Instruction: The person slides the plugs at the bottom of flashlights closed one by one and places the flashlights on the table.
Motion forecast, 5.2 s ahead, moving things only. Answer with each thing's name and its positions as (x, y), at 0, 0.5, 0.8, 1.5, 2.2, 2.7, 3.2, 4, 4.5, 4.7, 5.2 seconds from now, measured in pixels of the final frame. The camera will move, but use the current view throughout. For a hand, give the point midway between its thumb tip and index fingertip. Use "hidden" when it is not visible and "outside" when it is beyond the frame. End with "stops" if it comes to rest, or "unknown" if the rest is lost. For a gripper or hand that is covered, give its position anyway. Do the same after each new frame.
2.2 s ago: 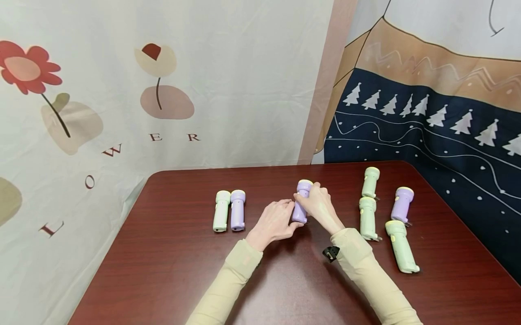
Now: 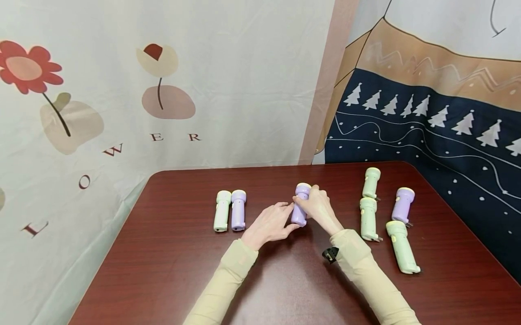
purple flashlight: (300, 205) (299, 205) (300, 206) (287, 207) (258, 208) stops
left hand: (290, 217) (283, 216) (269, 218) (237, 222) (236, 221) (236, 220) (237, 219) (249, 222) stops
right hand: (296, 195) (294, 196) (294, 197) (280, 198) (251, 198) (248, 196) (247, 197) (292, 187) (344, 192) (359, 199) (361, 215)

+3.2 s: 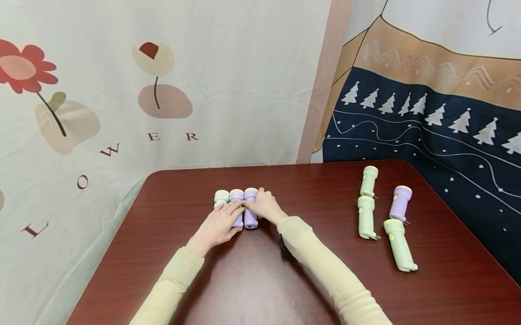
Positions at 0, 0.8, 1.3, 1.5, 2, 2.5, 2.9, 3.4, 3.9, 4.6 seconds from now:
light green flashlight: (366, 218) (366, 218) (366, 218) (366, 218) (365, 217) (364, 217) (364, 217) (360, 214) (353, 206) (336, 199)
left hand: (235, 219) (247, 222) stops
right hand: (245, 196) (290, 187) (342, 191) (356, 198) (358, 214) (357, 214) (357, 212) (353, 208) (346, 198) (331, 191)

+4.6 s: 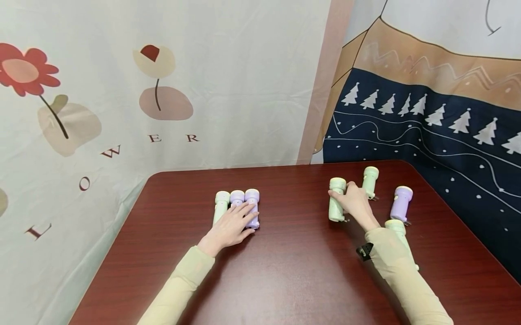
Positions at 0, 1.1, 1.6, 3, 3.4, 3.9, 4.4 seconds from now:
light green flashlight: (337, 200) (310, 198) (304, 199) (299, 197) stops
left hand: (249, 222) (276, 216) (288, 214) (291, 209) (289, 211) stops
right hand: (331, 191) (304, 190) (298, 191) (293, 190) stops

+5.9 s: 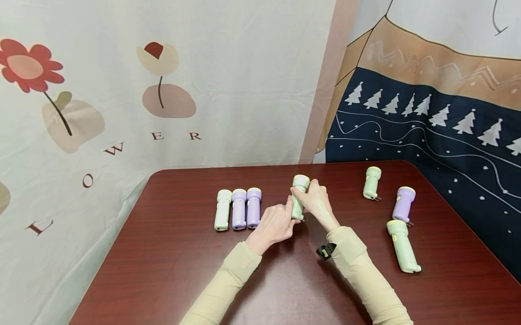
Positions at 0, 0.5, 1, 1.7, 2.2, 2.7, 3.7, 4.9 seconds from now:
light green flashlight: (300, 198) (299, 198) (299, 199) (298, 199) (298, 201) (295, 204) (272, 208) (269, 207)
left hand: (288, 209) (288, 209) (287, 209) (286, 210) (286, 211) (285, 215) (252, 221) (261, 219)
right hand: (293, 190) (292, 190) (292, 191) (292, 191) (292, 193) (288, 197) (264, 200) (263, 200)

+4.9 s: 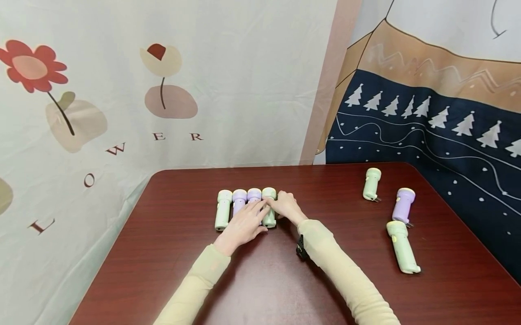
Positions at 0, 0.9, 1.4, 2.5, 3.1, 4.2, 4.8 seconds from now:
light green flashlight: (371, 184) (371, 184) (371, 184) (371, 184) (371, 184) (364, 177) (353, 179)
right hand: (263, 200) (320, 180) (362, 174) (365, 184) (364, 185) (359, 176) (348, 176)

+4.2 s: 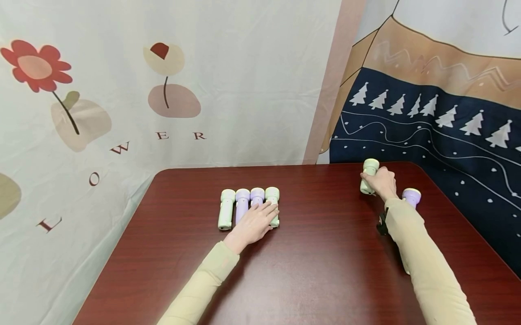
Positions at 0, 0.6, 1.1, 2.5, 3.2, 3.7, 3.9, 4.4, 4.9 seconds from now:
light green flashlight: (369, 177) (357, 180) (341, 188) (312, 196) (309, 197) stops
left hand: (268, 219) (270, 220) (275, 217) (299, 211) stops
right hand: (363, 175) (352, 176) (336, 184) (305, 192) (302, 194) stops

